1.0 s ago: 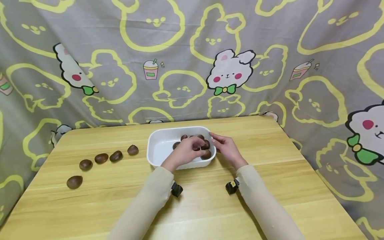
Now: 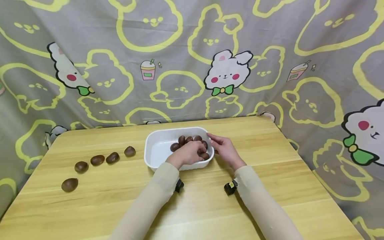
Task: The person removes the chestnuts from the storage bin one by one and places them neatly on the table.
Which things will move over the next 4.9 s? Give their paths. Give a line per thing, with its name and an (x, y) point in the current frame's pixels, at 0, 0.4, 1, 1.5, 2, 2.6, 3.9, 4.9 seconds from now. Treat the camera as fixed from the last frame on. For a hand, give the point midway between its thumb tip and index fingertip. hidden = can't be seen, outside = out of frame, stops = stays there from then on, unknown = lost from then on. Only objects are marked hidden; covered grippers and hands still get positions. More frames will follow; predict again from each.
brown chestnut: (205, 156) (204, 156) (203, 154) (187, 143) (162, 142) (131, 148) (132, 165) (132, 165)
left hand: (204, 159) (206, 158) (206, 155) (189, 145) (163, 143) (130, 148) (131, 163) (159, 141)

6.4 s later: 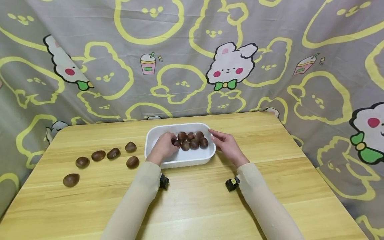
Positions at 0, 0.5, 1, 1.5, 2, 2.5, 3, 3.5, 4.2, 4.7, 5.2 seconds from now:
brown chestnut: (176, 143) (175, 144) (170, 141) (168, 140) (157, 144) (137, 149) (121, 157) (117, 164) (118, 169) stops
left hand: (177, 144) (177, 148) (171, 142) (169, 142) (159, 145) (138, 150) (122, 157) (117, 164) (118, 170) (119, 162) (142, 143)

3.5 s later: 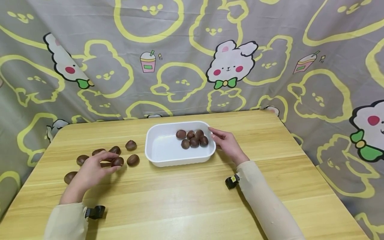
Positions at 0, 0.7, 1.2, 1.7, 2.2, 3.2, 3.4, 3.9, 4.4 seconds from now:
left hand: (118, 163) (118, 168) (120, 161) (142, 142) (176, 140) (187, 146) (187, 147) (187, 148) (182, 143)

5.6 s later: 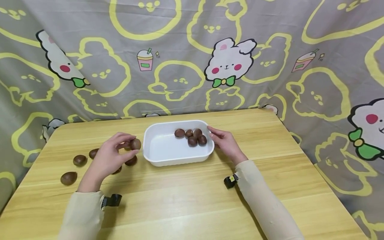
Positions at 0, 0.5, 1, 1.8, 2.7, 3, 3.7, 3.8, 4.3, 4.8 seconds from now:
brown chestnut: (136, 144) (111, 153) (97, 167) (102, 173) stops
left hand: (136, 145) (110, 154) (97, 168) (101, 175) (121, 142) (145, 129) (178, 129) (179, 130) (178, 138) (177, 138)

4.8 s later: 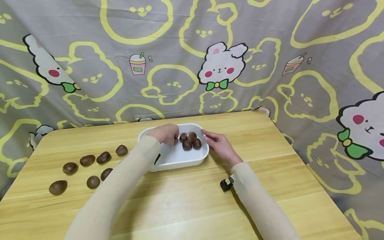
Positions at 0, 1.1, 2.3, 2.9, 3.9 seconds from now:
brown chestnut: (175, 141) (162, 137) (120, 176) (126, 182) (126, 185)
left hand: (172, 141) (164, 140) (123, 178) (129, 184) (155, 146)

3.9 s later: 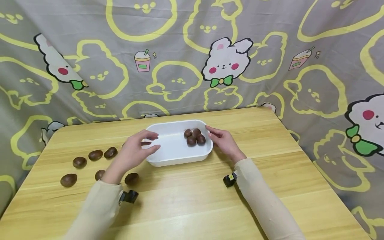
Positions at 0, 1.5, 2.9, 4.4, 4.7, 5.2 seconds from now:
brown chestnut: (191, 141) (192, 142) (173, 136) (93, 173) (84, 182) (84, 187)
left hand: (159, 142) (194, 144) (175, 137) (93, 174) (84, 182) (82, 186)

